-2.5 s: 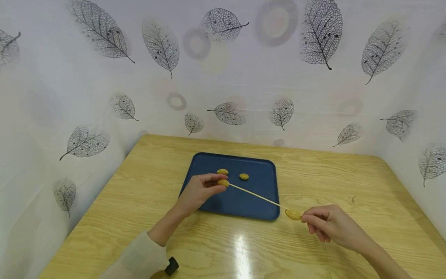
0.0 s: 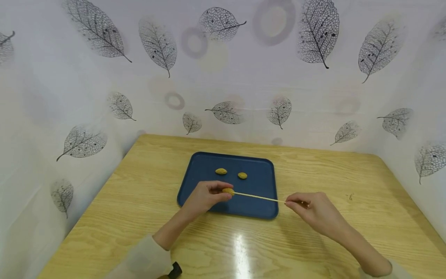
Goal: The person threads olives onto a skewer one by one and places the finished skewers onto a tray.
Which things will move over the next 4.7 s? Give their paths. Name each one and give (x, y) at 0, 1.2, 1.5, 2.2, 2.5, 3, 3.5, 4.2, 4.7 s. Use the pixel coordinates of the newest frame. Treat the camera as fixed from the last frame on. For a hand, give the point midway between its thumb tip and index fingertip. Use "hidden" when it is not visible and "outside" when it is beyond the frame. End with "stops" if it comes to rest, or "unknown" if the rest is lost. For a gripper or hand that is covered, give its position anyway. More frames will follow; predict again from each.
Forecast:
wooden skewer: (268, 199) (267, 198) (267, 198) (264, 193) (262, 196) (262, 196) (262, 194) (260, 194) (257, 194)
yellow-green olive: (228, 191) (230, 191) (231, 192) (231, 184) (231, 184) (237, 186) (240, 187) stops
left hand: (231, 193) (235, 193) (235, 193) (234, 184) (235, 184) (240, 185) (244, 186) (245, 188) (245, 190)
right hand: (284, 205) (281, 205) (280, 205) (278, 199) (271, 198) (256, 197) (259, 196) (255, 196) (252, 197)

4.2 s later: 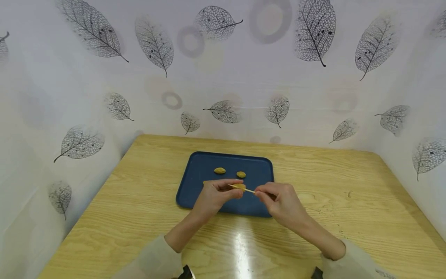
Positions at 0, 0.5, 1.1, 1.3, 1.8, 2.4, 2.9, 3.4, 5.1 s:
yellow-green olive: (239, 187) (239, 188) (239, 189) (239, 188) (240, 189) (239, 188) (231, 181) (232, 184) (235, 187)
left hand: (243, 187) (243, 189) (243, 189) (243, 189) (244, 190) (243, 188) (233, 182) (235, 184) (238, 192)

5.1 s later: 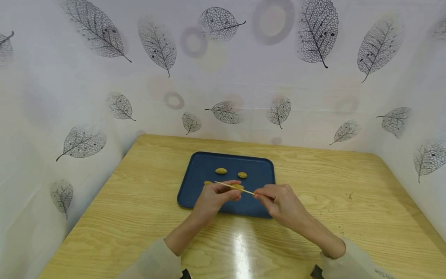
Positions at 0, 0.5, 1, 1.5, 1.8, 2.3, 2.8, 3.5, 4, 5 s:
wooden skewer: (252, 193) (251, 193) (249, 193) (248, 193) (246, 192) (244, 192) (243, 192) (244, 192) (242, 188) (238, 188)
yellow-green olive: (237, 188) (238, 188) (238, 188) (238, 189) (237, 189) (237, 189) (237, 189) (239, 190) (229, 183) (225, 181)
left hand: (240, 193) (241, 193) (242, 193) (241, 193) (241, 193) (240, 194) (240, 193) (242, 193) (232, 184) (228, 182)
right hand: (253, 198) (252, 197) (251, 197) (248, 197) (247, 197) (245, 197) (244, 196) (244, 197) (262, 197) (275, 210)

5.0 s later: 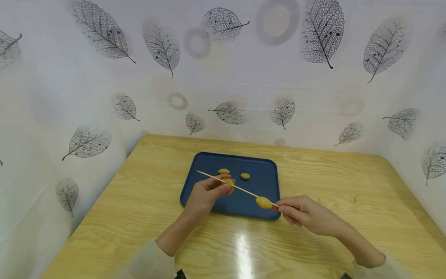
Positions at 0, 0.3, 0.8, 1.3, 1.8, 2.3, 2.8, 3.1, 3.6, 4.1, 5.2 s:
wooden skewer: (241, 189) (243, 189) (242, 187) (240, 186) (238, 185) (236, 186) (231, 184) (231, 183) (229, 183) stops
large yellow-green olive: (263, 203) (265, 204) (265, 200) (262, 197) (260, 196) (258, 196) (252, 194) stops
right hand: (278, 212) (278, 214) (278, 210) (273, 207) (271, 207) (268, 206) (262, 204) stops

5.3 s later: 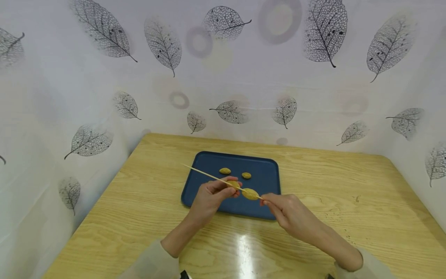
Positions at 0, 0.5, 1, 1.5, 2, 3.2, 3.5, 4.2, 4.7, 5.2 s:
wooden skewer: (226, 183) (225, 183) (224, 182) (224, 182) (234, 177) (270, 187) (271, 187) (268, 189) (262, 190) (253, 194)
large yellow-green olive: (250, 194) (249, 194) (249, 194) (249, 195) (259, 191) (291, 200) (292, 201) (290, 203) (288, 204) (280, 207)
yellow-green olive: (234, 185) (234, 186) (235, 187) (235, 186) (244, 183) (277, 192) (278, 192) (276, 194) (274, 196) (264, 199)
left hand: (238, 187) (237, 186) (238, 187) (238, 186) (223, 182) (210, 179) (213, 181) (215, 186) (210, 177) (209, 176)
right hand: (261, 204) (260, 204) (260, 203) (260, 205) (270, 203) (304, 212) (304, 214) (302, 215) (301, 216) (293, 217)

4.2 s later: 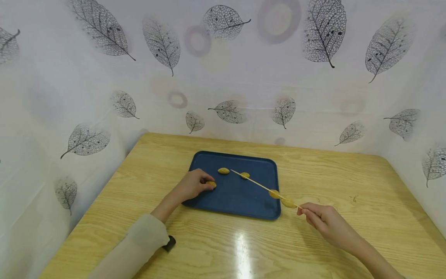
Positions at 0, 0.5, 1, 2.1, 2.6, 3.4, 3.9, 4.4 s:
wooden skewer: (267, 189) (261, 190) (252, 194) stops
large yellow-green olive: (289, 203) (287, 204) (278, 207) (278, 208) (279, 208) (279, 209) (276, 207) (275, 208)
yellow-green olive: (275, 195) (272, 196) (263, 199) (263, 200) (264, 200) (264, 201) (261, 201) (259, 200)
yellow-green olive: (211, 184) (205, 176) (204, 177) (209, 175) (210, 176) (212, 178) (215, 179) (215, 180)
left hand: (213, 185) (209, 177) (208, 176) (211, 175) (212, 176) (214, 178) (217, 178) (218, 179)
right hand: (300, 215) (299, 216) (291, 218) (290, 216) (290, 215) (290, 217) (288, 217) (286, 216)

